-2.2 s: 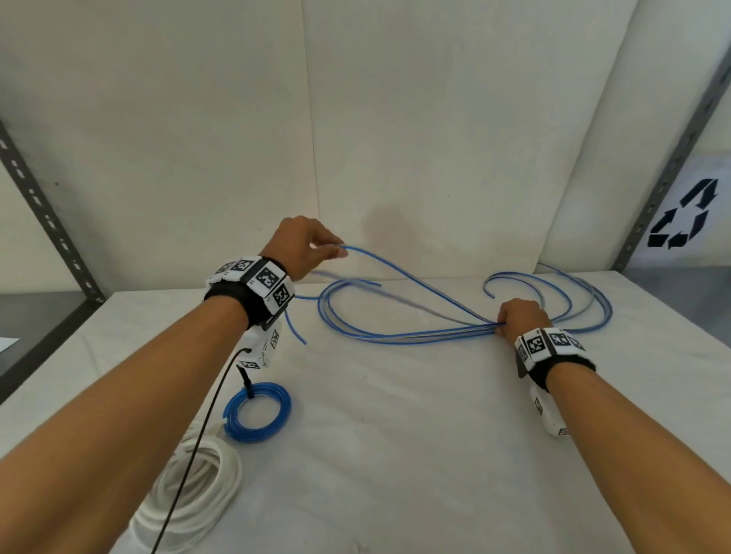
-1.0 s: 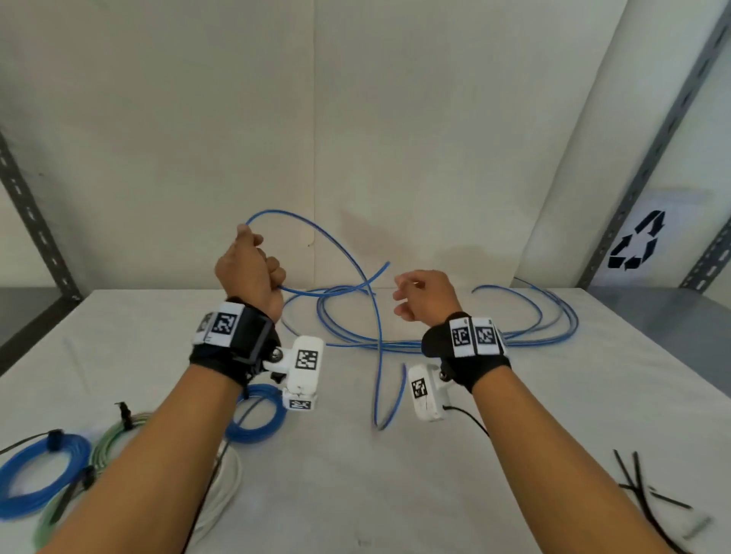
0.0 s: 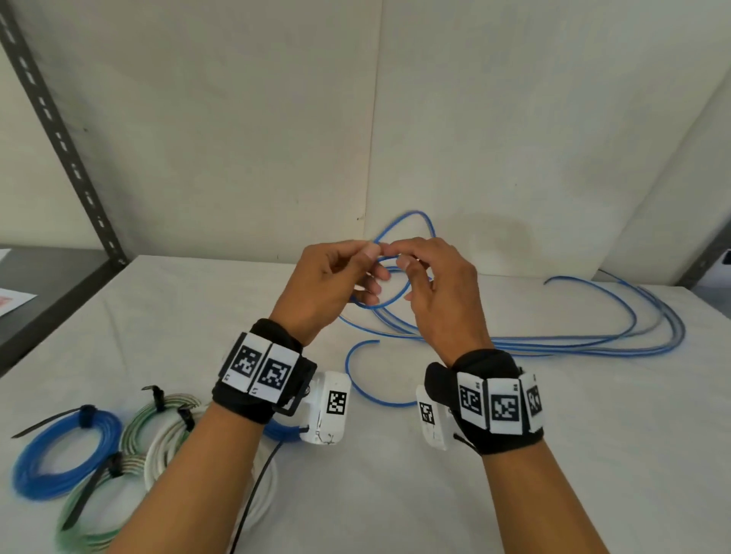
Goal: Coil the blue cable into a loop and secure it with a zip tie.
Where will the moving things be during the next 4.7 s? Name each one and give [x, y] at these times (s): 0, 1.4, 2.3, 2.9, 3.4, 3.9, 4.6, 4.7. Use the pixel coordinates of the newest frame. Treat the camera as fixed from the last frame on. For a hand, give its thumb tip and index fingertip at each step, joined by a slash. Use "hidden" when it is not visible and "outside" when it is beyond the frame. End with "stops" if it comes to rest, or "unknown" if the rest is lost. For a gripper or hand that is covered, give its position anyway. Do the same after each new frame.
blue cable: [392, 265] [368, 241] [372, 282] [349, 244] [370, 290] [359, 264] [380, 296] [382, 306]
left hand: [368, 245]/[385, 249] [346, 224]/[361, 225] [346, 225]/[347, 246] [298, 213]/[305, 233] [366, 235]/[370, 282] [342, 211]/[330, 248] [378, 264]/[383, 265] [378, 289]/[379, 290]
right hand: [411, 259]/[385, 250] [406, 240]/[400, 239] [391, 250]/[388, 245] [369, 254]/[377, 230] [388, 269]/[374, 250] [394, 246]/[392, 236] [395, 270]/[399, 268] [391, 283]/[396, 281]

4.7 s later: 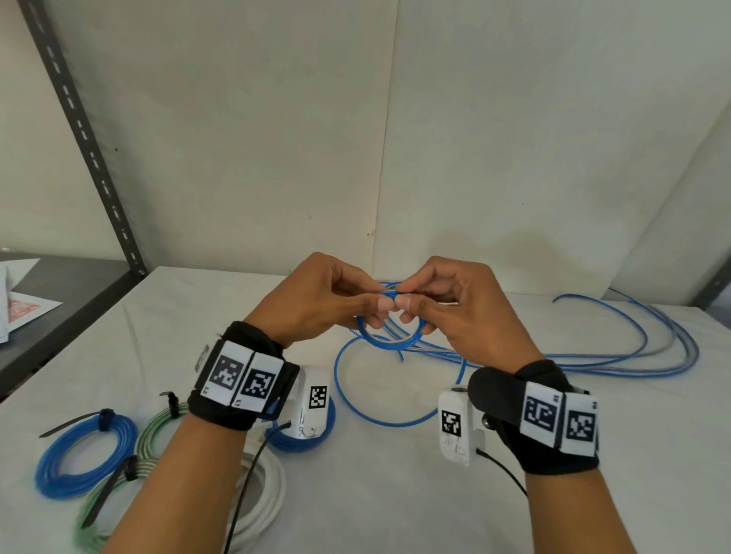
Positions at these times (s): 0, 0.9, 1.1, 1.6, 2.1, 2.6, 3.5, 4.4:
blue cable: [391, 320] [390, 291] [383, 276] [393, 292] [368, 260] [389, 298] [393, 242] [362, 242]
left hand: [387, 303]/[388, 304] [378, 275]/[379, 279] [364, 257]/[367, 262] [377, 272]/[376, 277] [345, 239]/[350, 246] [381, 284]/[385, 270] [369, 241]/[375, 234] [336, 231]/[342, 232]
right hand: [400, 298]/[405, 296] [411, 264]/[411, 259] [413, 257]/[403, 243] [453, 248]/[449, 242] [407, 267]/[403, 258] [411, 280]/[407, 267] [420, 249]/[427, 242] [408, 252]/[409, 248]

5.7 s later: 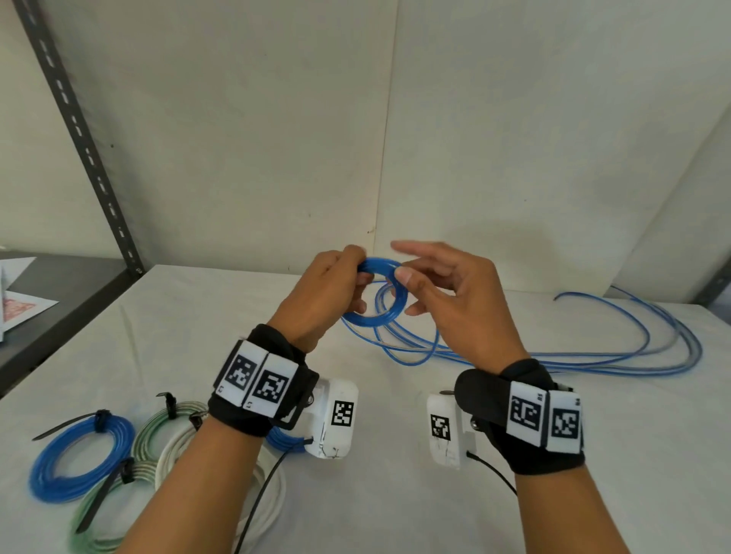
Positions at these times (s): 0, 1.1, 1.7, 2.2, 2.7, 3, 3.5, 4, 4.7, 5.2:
blue cable: [373, 292] [377, 308] [354, 268] [370, 309] [368, 273] [360, 255] [353, 250] [389, 243] [390, 241] [390, 233]
left hand: [359, 252]/[358, 279] [372, 238]/[369, 303] [322, 227]/[319, 256] [360, 233]/[367, 292] [346, 219]/[347, 263] [323, 203]/[334, 247] [310, 203]/[329, 241] [360, 226]/[380, 239] [376, 254]/[372, 230] [379, 251]/[376, 231]
right hand: [400, 273]/[392, 253] [395, 289]/[399, 284] [386, 259]/[387, 252] [390, 283]/[379, 268] [411, 254]/[410, 243] [418, 240]/[415, 231] [393, 259]/[389, 250] [418, 252]/[426, 238] [429, 247]/[433, 242] [420, 249]/[431, 245]

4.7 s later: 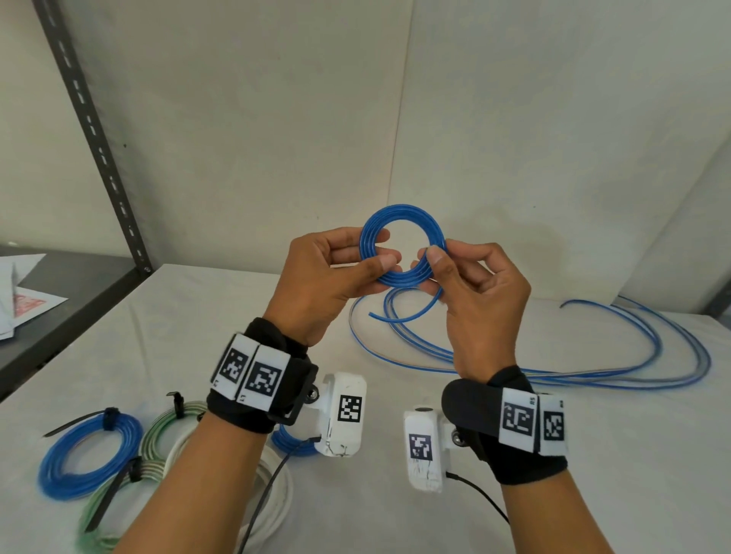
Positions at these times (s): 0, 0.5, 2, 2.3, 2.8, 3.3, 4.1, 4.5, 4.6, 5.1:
blue cable: [402, 246] [402, 237] [387, 249] [378, 273] [376, 280] [381, 313] [372, 295] [377, 304] [376, 315] [405, 324]
left hand: [388, 259]/[384, 235] [391, 256]/[388, 236] [363, 240]/[370, 241] [370, 264]/[371, 243] [349, 224]/[374, 257] [386, 252]/[387, 296] [360, 241]/[362, 278] [368, 250]/[380, 299] [376, 259]/[374, 311] [407, 277]/[389, 298]
right hand: [440, 252]/[445, 247] [432, 254]/[442, 251] [421, 261]/[426, 243] [417, 268]/[414, 246] [414, 272]/[422, 275] [401, 289]/[407, 290] [388, 285]/[399, 268] [397, 290]/[404, 273] [394, 299]/[397, 280] [416, 306]/[424, 290]

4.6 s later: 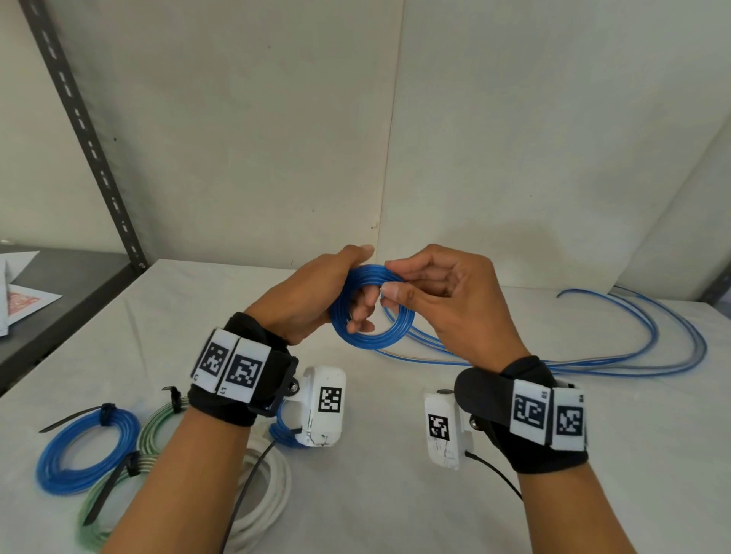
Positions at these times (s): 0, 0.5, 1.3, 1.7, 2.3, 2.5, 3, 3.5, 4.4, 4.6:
blue cable: [371, 306] [401, 315] [581, 513] [572, 495] [446, 346] [423, 333] [391, 319] [392, 313] [411, 304] [410, 300]
black zip tie: hidden hidden outside outside [489, 307] [453, 301] [412, 289] [417, 290] [437, 292] [432, 290]
left hand: [371, 250]/[369, 302] [402, 267]/[384, 289] [595, 452]/[570, 475] [582, 433]/[562, 462] [436, 302]/[440, 327] [406, 288]/[424, 312] [389, 271]/[404, 289] [398, 261]/[416, 271] [420, 281]/[434, 288] [413, 274]/[429, 282]
right hand: [389, 290]/[392, 271] [411, 297]/[419, 281] outside outside [514, 278]/[497, 273] [474, 281]/[463, 276] [438, 286]/[428, 282] [427, 281]/[415, 282] [448, 281]/[437, 286] [442, 286]/[431, 287]

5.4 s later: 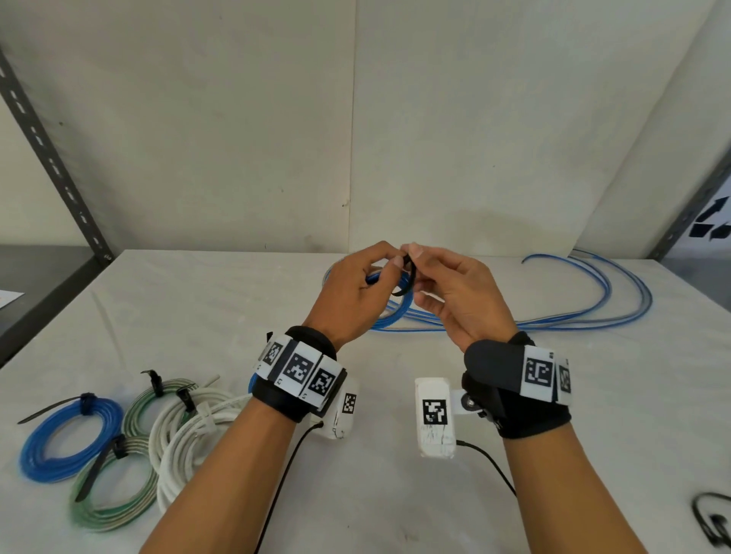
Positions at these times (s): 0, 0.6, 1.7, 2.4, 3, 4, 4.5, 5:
blue cable: [386, 299] [383, 317] [366, 301] [359, 314] [364, 284] [391, 268] [323, 275] [324, 389]
black zip tie: [409, 274] [396, 281] [375, 259] [375, 273] [369, 248] [406, 241] [329, 226] [303, 354]
left hand: [396, 256]/[406, 271] [384, 263]/[383, 293] [371, 235]/[361, 265] [378, 246]/[369, 278] [362, 216]/[360, 257] [368, 269]/[371, 259] [307, 256]/[321, 279] [306, 387]/[304, 362]
right hand: [418, 250]/[405, 254] [418, 257]/[417, 251] [388, 261]/[388, 263] [393, 275]/[396, 274] [386, 268]/[379, 269] [417, 260]/[408, 262] [321, 287]/[322, 277] [328, 365]/[332, 366]

